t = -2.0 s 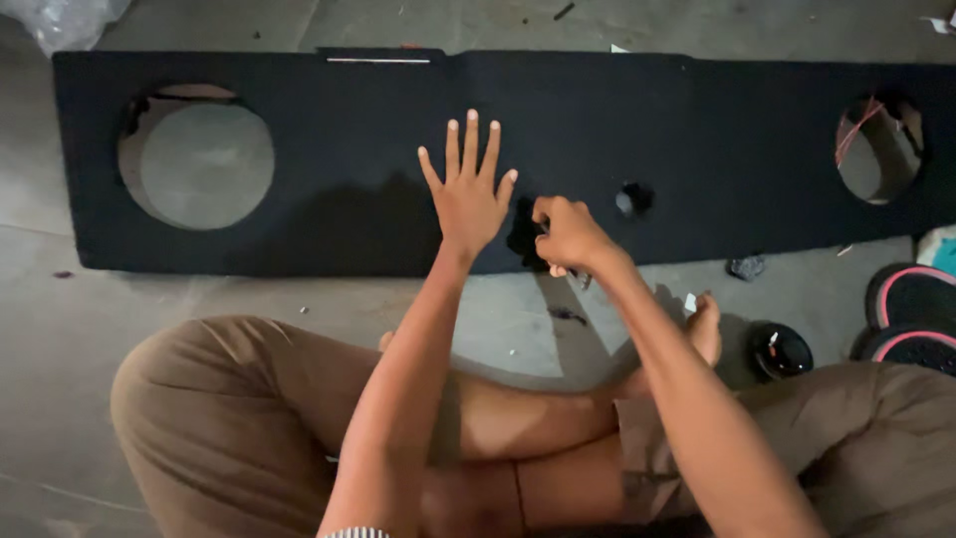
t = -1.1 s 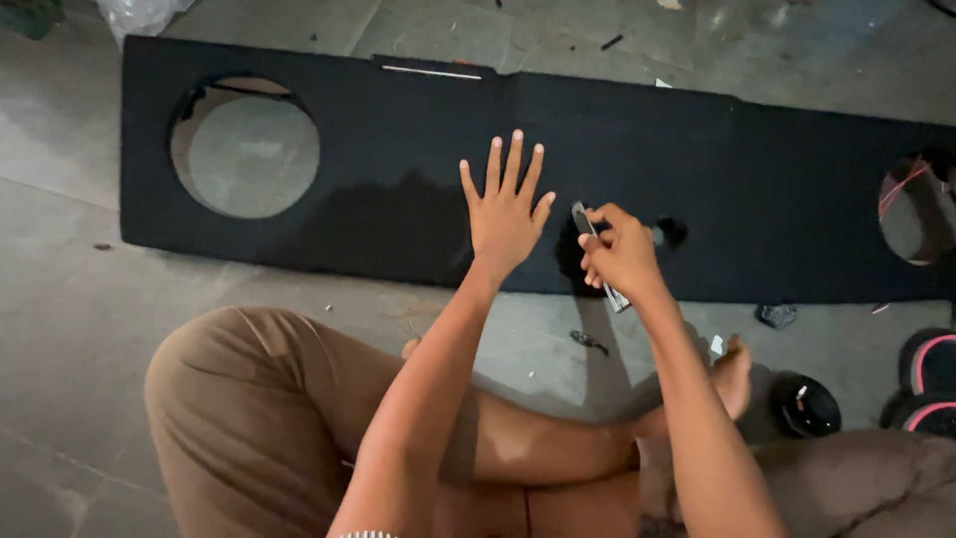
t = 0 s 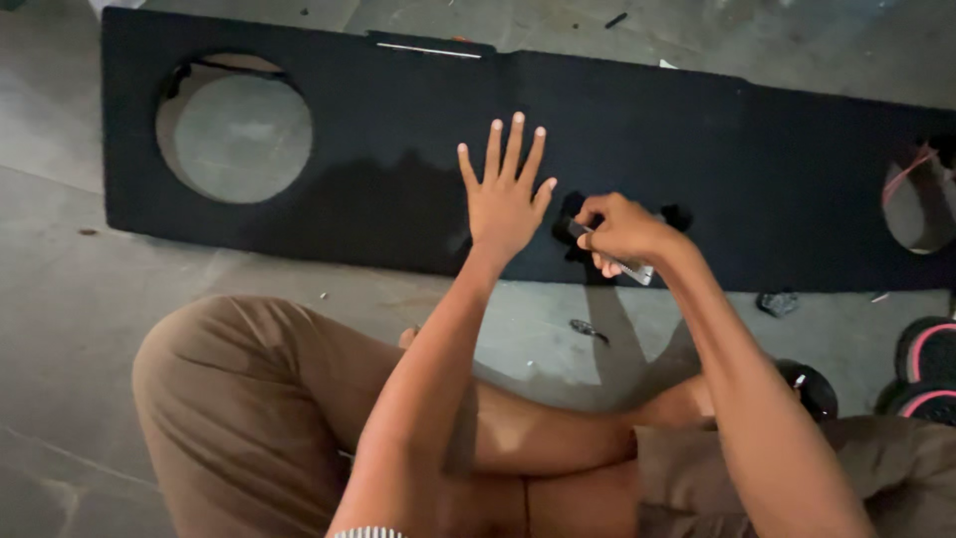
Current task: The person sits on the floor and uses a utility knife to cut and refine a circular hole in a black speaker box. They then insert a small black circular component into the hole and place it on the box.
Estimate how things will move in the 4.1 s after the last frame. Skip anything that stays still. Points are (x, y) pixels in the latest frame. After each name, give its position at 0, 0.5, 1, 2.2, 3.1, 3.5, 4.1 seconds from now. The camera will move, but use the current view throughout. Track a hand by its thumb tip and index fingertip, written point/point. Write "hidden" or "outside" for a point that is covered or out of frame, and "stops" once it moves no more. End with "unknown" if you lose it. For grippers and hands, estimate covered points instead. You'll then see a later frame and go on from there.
silver utility knife: (609, 253) (606, 235) (602, 244) (598, 287) (639, 271) (631, 272) (605, 264)
left hand: (550, 182)/(540, 130) (553, 181)/(541, 129) (565, 190)/(544, 130) (567, 182)/(552, 126) (574, 222)/(564, 214) (553, 236)/(579, 206) (551, 231)/(579, 206)
right hand: (583, 240)/(580, 233) (578, 233)/(573, 229) (580, 238)/(575, 224) (583, 268)/(579, 243) (633, 251)/(643, 233) (622, 252)/(632, 233) (591, 250)/(593, 239)

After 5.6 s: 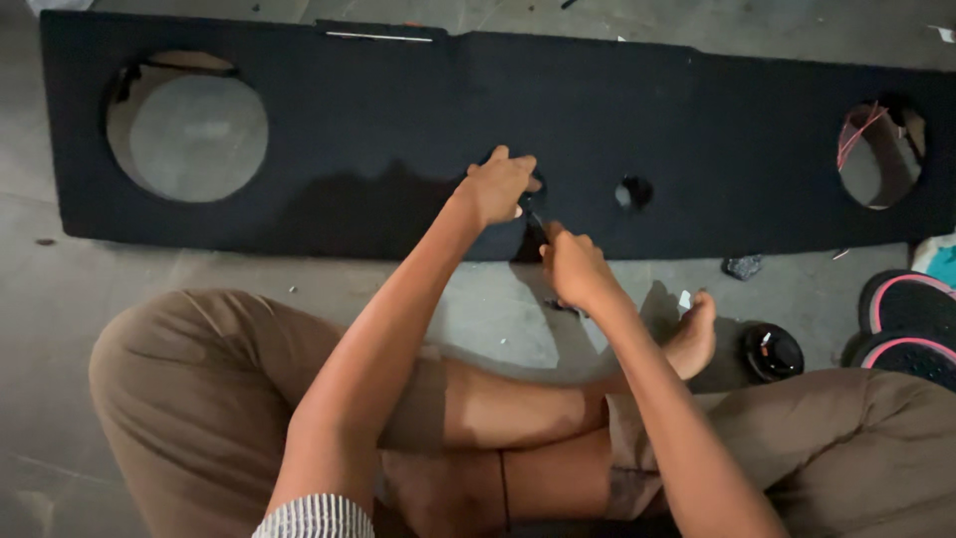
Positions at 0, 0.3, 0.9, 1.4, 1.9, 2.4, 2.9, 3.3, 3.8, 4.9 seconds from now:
left hand: (512, 213)/(535, 189) (501, 202)/(538, 189) (515, 199)/(531, 189) (514, 198)/(537, 189) (504, 199)/(541, 186) (514, 200)/(539, 189) (515, 196)/(535, 191) (509, 196)/(539, 188) (520, 196)/(541, 190) (518, 193)/(535, 195)
right hand: (542, 252)/(550, 252) (547, 243)/(551, 238) (542, 246)/(539, 232) (550, 255)/(548, 243) (543, 237)/(538, 206) (543, 243)/(542, 233) (549, 259)/(545, 220) (553, 276)/(549, 225) (547, 245)/(545, 208) (549, 273)/(546, 227)

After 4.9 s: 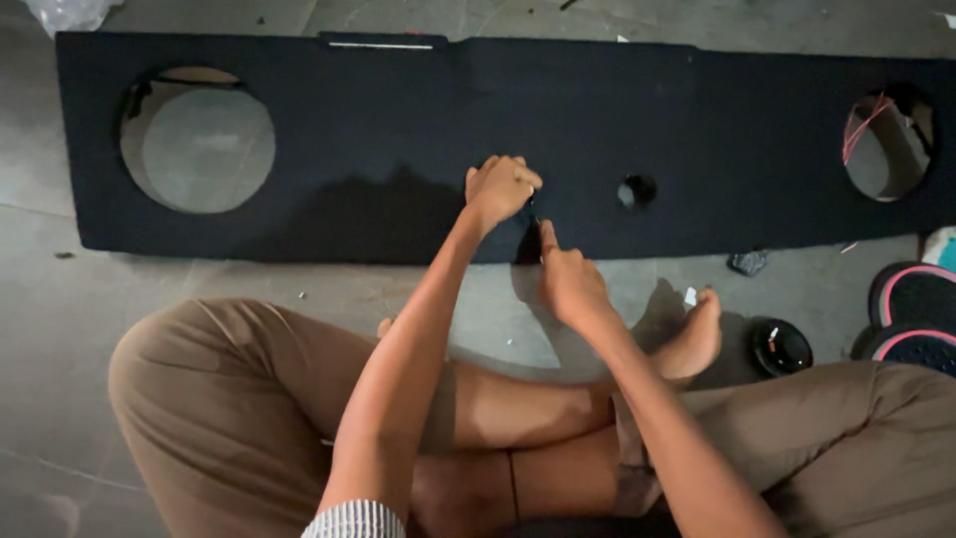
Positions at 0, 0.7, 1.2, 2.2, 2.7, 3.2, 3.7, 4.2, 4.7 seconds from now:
silver utility knife: (547, 251) (553, 239) (547, 242) (553, 237) (552, 240) (595, 262) (625, 202) (602, 130) (596, 130)
left hand: (523, 188)/(539, 190) (526, 194)/(548, 184) (529, 188)/(545, 182) (527, 187)/(545, 179) (533, 186)/(547, 176) (526, 211)/(539, 193) (556, 191)/(538, 194) stops
right hand: (555, 267)/(551, 221) (548, 239)/(549, 203) (555, 252)/(547, 208) (553, 248)/(554, 208) (562, 263)/(557, 213) (586, 238)/(596, 204) (613, 201)/(617, 185) (573, 168)/(557, 156) (564, 164)/(556, 156)

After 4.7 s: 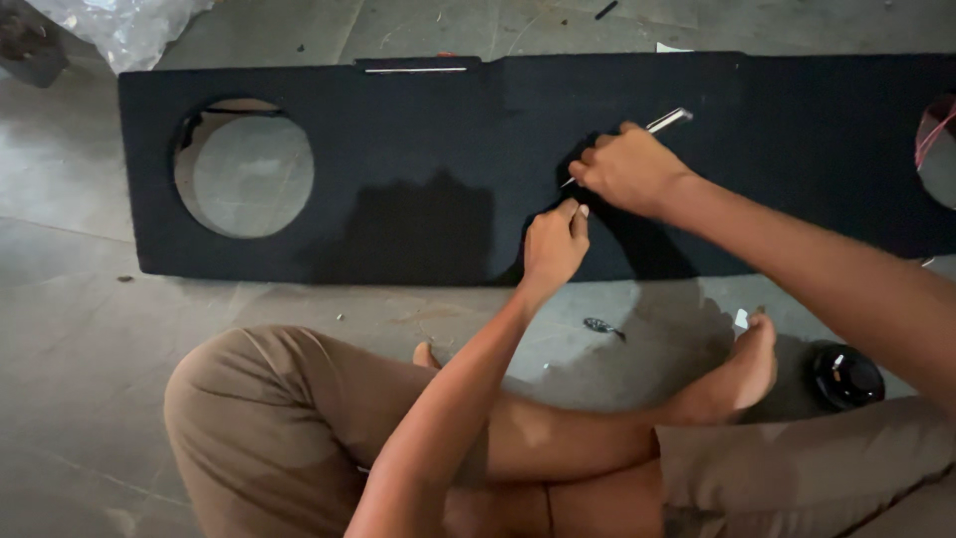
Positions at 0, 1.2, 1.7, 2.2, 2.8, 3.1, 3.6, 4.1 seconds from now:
silver utility knife: (630, 146) (634, 177) (636, 189) (640, 193) (632, 195) (635, 199) (635, 204) (631, 209)
right hand: (596, 182)/(588, 174) (593, 196)/(600, 188) (595, 200)/(603, 195) (595, 201)/(602, 194) (591, 198)/(598, 194) (593, 205)/(600, 200) (596, 207)/(602, 201) (588, 208)/(599, 202)

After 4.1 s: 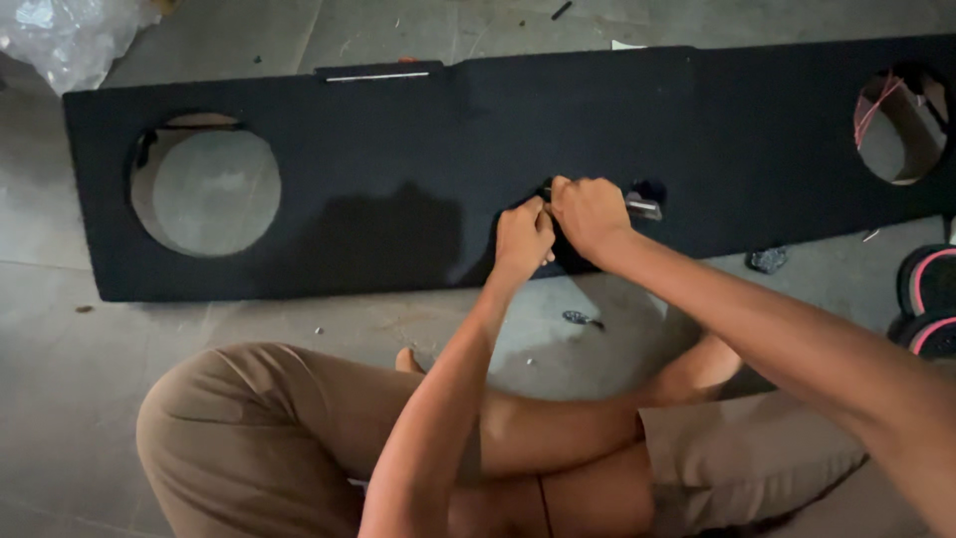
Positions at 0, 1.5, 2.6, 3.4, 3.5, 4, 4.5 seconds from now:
silver utility knife: (602, 200) (606, 206) (609, 220) (599, 227) (599, 230) stops
right hand: (561, 202)/(571, 196) (567, 208)/(572, 202) (575, 221)/(581, 213) (568, 221)/(574, 218) stops

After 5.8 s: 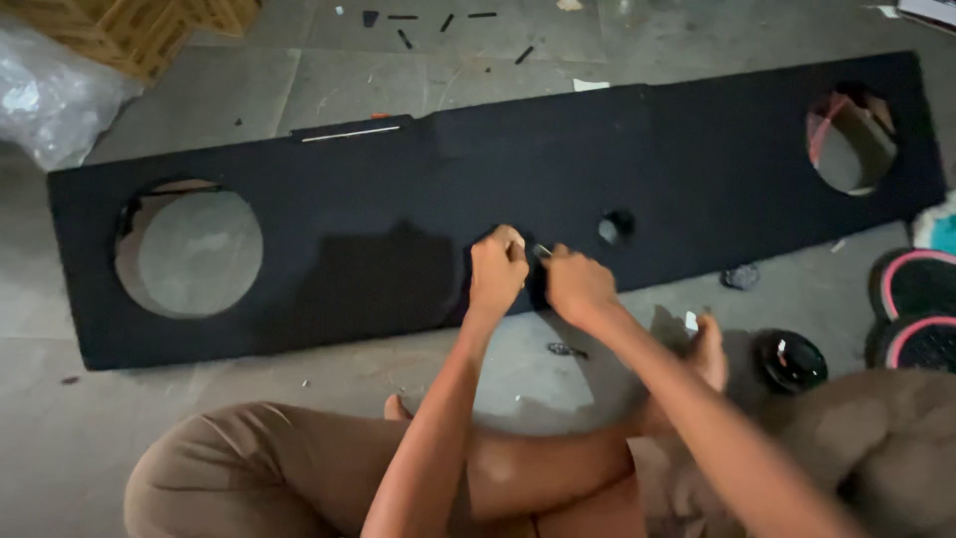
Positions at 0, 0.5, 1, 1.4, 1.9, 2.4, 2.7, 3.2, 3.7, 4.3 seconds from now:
silver utility knife: (575, 276) (589, 282) (590, 284) (592, 284) (586, 273) (590, 277) (593, 266) (591, 263) (584, 256) (581, 269)
left hand: (515, 241)/(522, 248) (525, 241)/(520, 238) (516, 252)/(523, 239) (528, 256)/(536, 253) (542, 254)/(522, 254) (536, 242)/(519, 245) (526, 249)/(519, 240) (529, 259)/(519, 270) (522, 255)/(515, 261) (516, 247)/(513, 254)
right hand: (553, 267)/(561, 265) (568, 264)/(581, 270) (568, 261)/(580, 267) (568, 265)/(579, 269) (574, 268)/(577, 258) (588, 271)/(580, 240) (579, 261)/(568, 232) (570, 267)/(547, 235) (556, 270)/(546, 240) (556, 265)/(553, 243)

